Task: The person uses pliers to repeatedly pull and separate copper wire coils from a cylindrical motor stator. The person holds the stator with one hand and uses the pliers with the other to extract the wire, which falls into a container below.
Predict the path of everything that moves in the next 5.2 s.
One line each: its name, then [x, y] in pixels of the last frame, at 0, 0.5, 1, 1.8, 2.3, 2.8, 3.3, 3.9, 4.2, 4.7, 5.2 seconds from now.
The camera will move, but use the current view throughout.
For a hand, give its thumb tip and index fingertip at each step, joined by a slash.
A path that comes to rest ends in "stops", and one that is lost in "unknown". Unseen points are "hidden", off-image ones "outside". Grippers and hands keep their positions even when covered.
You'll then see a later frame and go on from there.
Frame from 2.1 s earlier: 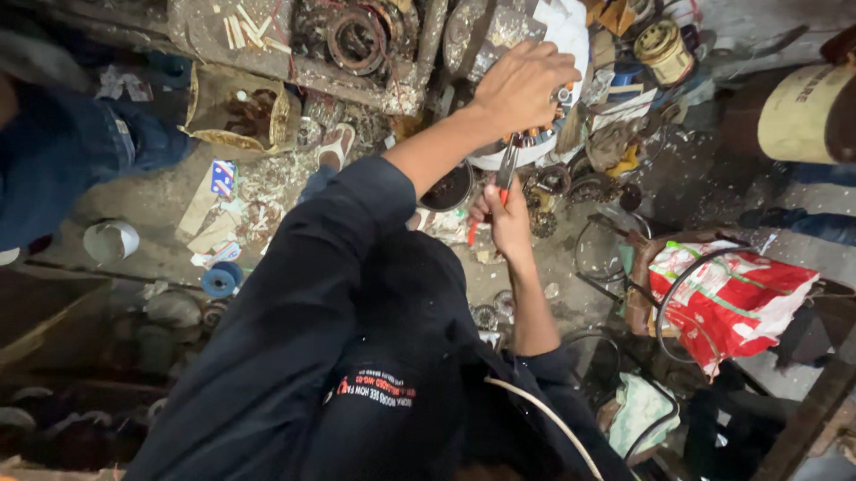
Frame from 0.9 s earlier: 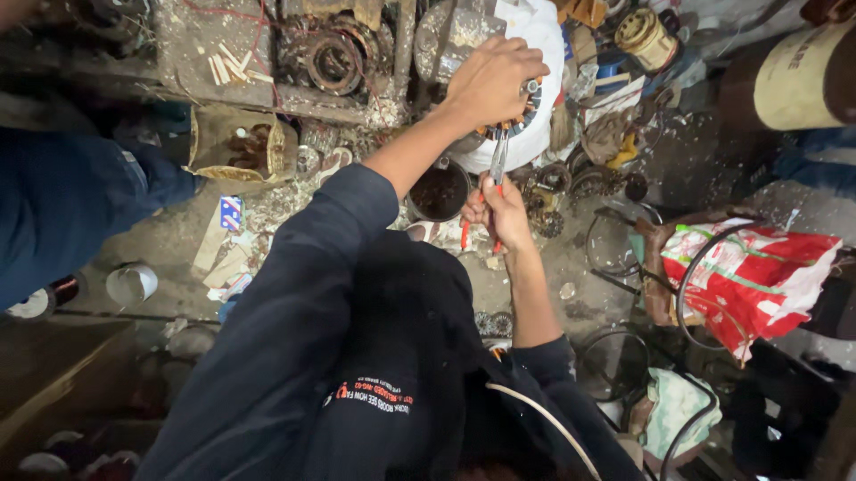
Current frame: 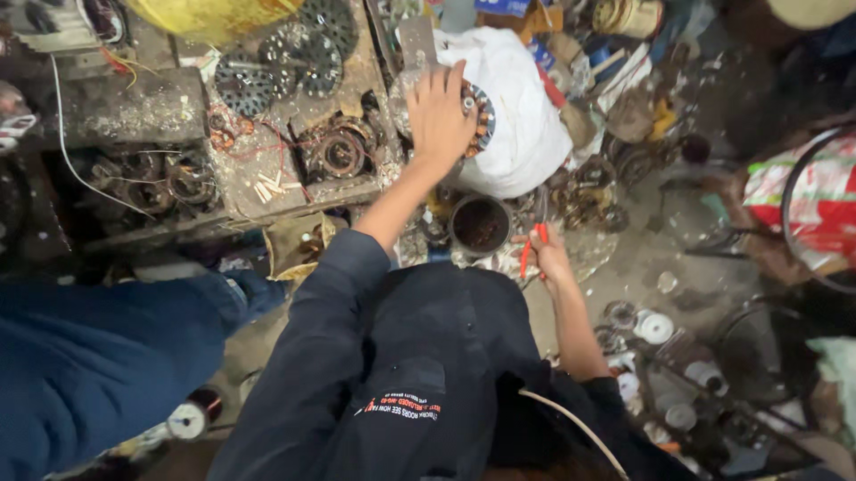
motor stator with copper coils: [464, 116] [469, 129] [471, 131] [459, 135] [463, 128] [458, 134] [470, 140] [465, 107] [456, 134] [485, 139] [491, 140]
red-handled long-nose pliers: [540, 227] [520, 194] [518, 181] [490, 192] [485, 188] [482, 191] [487, 192] [488, 144] [482, 197] [370, 224] [339, 199]
left hand: [471, 107]/[460, 63] [471, 112]/[488, 91] [471, 115]/[488, 93] [465, 124]/[479, 109] [471, 115]/[485, 96] [468, 121]/[480, 104] [475, 121]/[489, 106] [479, 121]/[484, 104] [477, 138]/[484, 114] [483, 132]/[493, 107] [496, 130]/[499, 112]
right hand: [532, 231]/[528, 223] [525, 210]/[525, 184] [519, 195]/[518, 167] [489, 204]/[484, 210] [484, 192]/[478, 196] [485, 200]/[477, 198] [480, 191]/[487, 185] [483, 195]/[488, 190] [486, 203]/[494, 202] [383, 232]/[381, 224] [348, 212]/[345, 201]

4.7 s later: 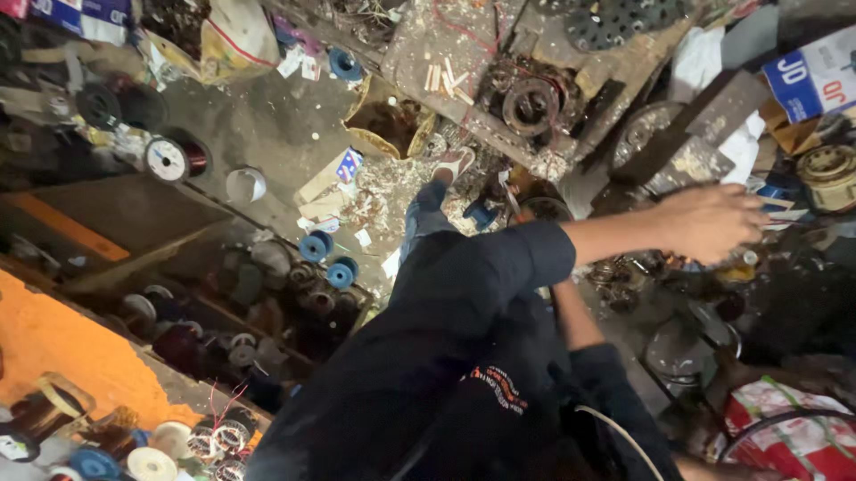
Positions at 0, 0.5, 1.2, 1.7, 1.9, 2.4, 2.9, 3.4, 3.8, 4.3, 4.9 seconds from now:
motor stator with copper coils: [709, 249] [715, 257] [748, 256] [736, 275] [737, 271] [733, 267] [729, 256] stops
red-handled long-nose pliers: [512, 200] [507, 156] [638, 336] [680, 338] [686, 328] [704, 335] [702, 323] [694, 309] [704, 328] stops
left hand: [717, 244]/[749, 232] [732, 256]/[752, 244] [762, 259]/[813, 236] [764, 274]/[798, 266] [756, 269]/[790, 265] [755, 265]/[788, 263] [744, 257]/[771, 258] stops
right hand: [518, 218]/[521, 209] [505, 176]/[510, 163] [631, 340]/[626, 332] [675, 349]/[659, 332] [683, 340]/[664, 324] [702, 346]/[687, 337] [698, 337]/[681, 326] [687, 327]/[693, 325] [699, 341]/[679, 322] [698, 326]/[684, 335] [694, 335]/[675, 319]

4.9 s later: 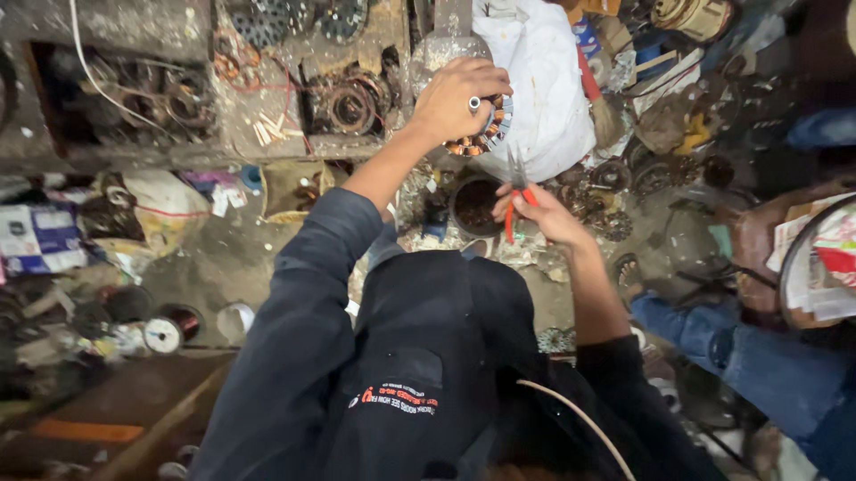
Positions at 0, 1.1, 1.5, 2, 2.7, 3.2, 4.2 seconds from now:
red-handled long-nose pliers: [519, 186] [503, 176] [517, 185] [513, 185] [520, 176] [522, 179] [503, 195]
left hand: [483, 105]/[503, 94] [488, 109]/[509, 97] [494, 108]/[514, 95] [495, 105]/[517, 90] [496, 104]/[518, 89] [495, 104]/[517, 90] [485, 122]/[506, 106]
right hand: [514, 197]/[500, 194] [503, 181]/[509, 164] [518, 200]/[523, 180] [513, 195]/[517, 176] [519, 189]/[524, 166] [520, 192]/[524, 169] [488, 216]/[495, 238]

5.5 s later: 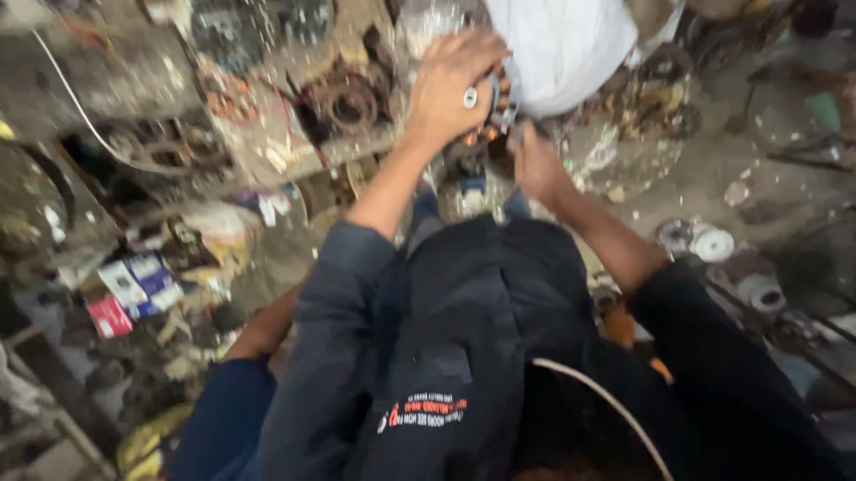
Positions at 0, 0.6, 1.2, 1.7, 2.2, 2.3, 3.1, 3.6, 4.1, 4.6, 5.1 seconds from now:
motor stator with copper coils: [480, 102] [476, 93] [474, 95] [481, 90] [472, 83] [474, 81] [475, 90] [470, 96] stops
red-handled long-nose pliers: [515, 139] [511, 127] [519, 137] [510, 119] [514, 139] [513, 136] [509, 147] [496, 136] [492, 128] [500, 151] [502, 159]
left hand: [480, 87]/[499, 62] [477, 74]/[497, 46] [482, 80]/[501, 56] [483, 75]/[501, 48] [478, 65]/[499, 39] [478, 65]/[501, 38] [480, 70]/[504, 43] [473, 70]/[502, 44] [475, 79]/[500, 57] [476, 79]/[502, 57] [483, 83]/[505, 58]
right hand: [517, 152]/[526, 134] [506, 137]/[518, 111] [512, 150]/[508, 149] [508, 128]/[514, 114] [502, 145]/[508, 150] [502, 150]/[502, 146] [490, 150]/[490, 148] [492, 139]/[503, 119] [492, 140]/[507, 112] [490, 150]/[484, 155] [496, 167]/[484, 172]

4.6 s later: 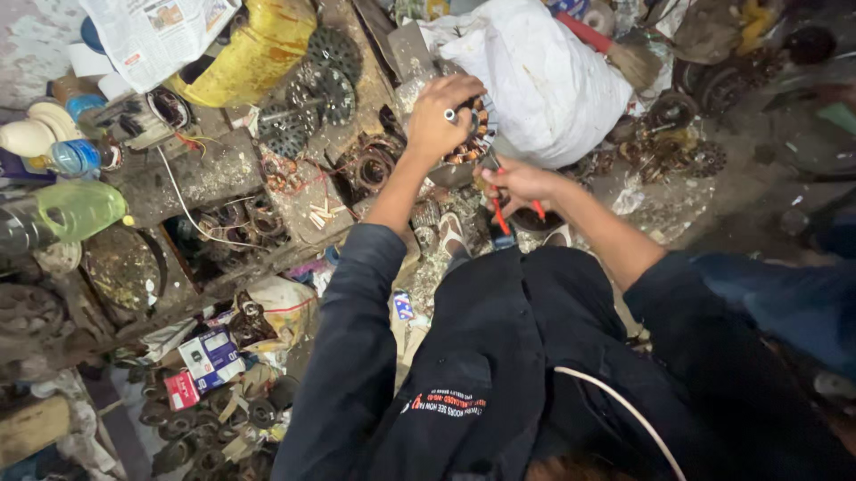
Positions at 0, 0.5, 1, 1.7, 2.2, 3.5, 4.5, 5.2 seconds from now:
motor stator with copper coils: [460, 126] [464, 128] [468, 128] [463, 133] [510, 119] [482, 119] [475, 119] [474, 119]
red-handled long-nose pliers: [496, 175] [496, 178] [504, 177] [518, 223] [381, 212] [550, 200] [511, 182] [527, 190]
left hand: [461, 112]/[480, 92] [468, 115]/[482, 93] [467, 111]/[482, 87] [483, 135]/[479, 108] [515, 113]/[518, 98] [492, 99]/[493, 64] [475, 105]/[484, 83] [475, 105]/[486, 90]
right hand: [487, 175]/[482, 181] [492, 185]/[483, 192] [498, 178]/[505, 170] [519, 236]/[523, 223] [393, 220]/[391, 211] [552, 210]/[542, 210] [508, 193]/[507, 195] [528, 202]/[516, 197]

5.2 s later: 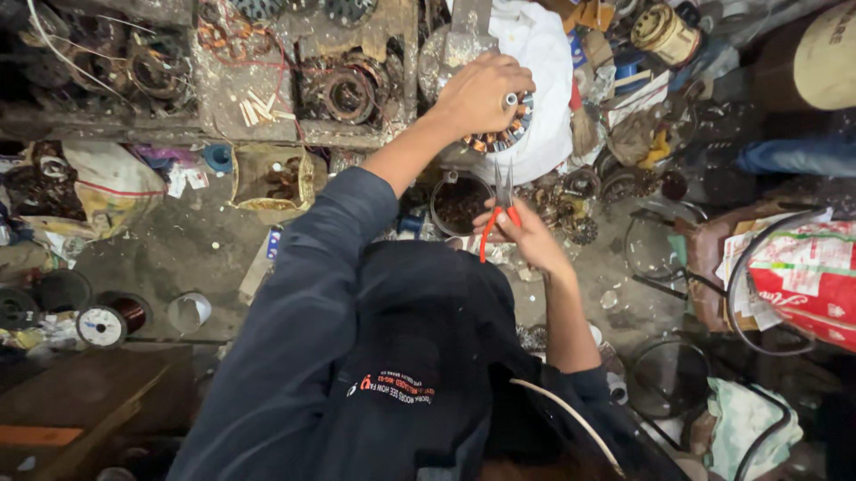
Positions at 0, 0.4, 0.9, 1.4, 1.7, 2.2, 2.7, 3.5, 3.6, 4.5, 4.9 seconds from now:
red-handled long-nose pliers: [504, 203] [509, 190] [500, 189] [502, 196] [510, 202] [514, 218] [517, 201] [510, 202] [508, 203] [502, 200] [503, 197]
right hand: [501, 214]/[490, 203] [510, 193]/[495, 198] [502, 189]/[491, 201] [509, 194]/[498, 206] [504, 212]/[492, 208] [512, 232]/[516, 209] [512, 213]/[524, 184] [505, 216]/[516, 188] [505, 216]/[515, 187] [500, 214]/[510, 196] [502, 208]/[509, 190]

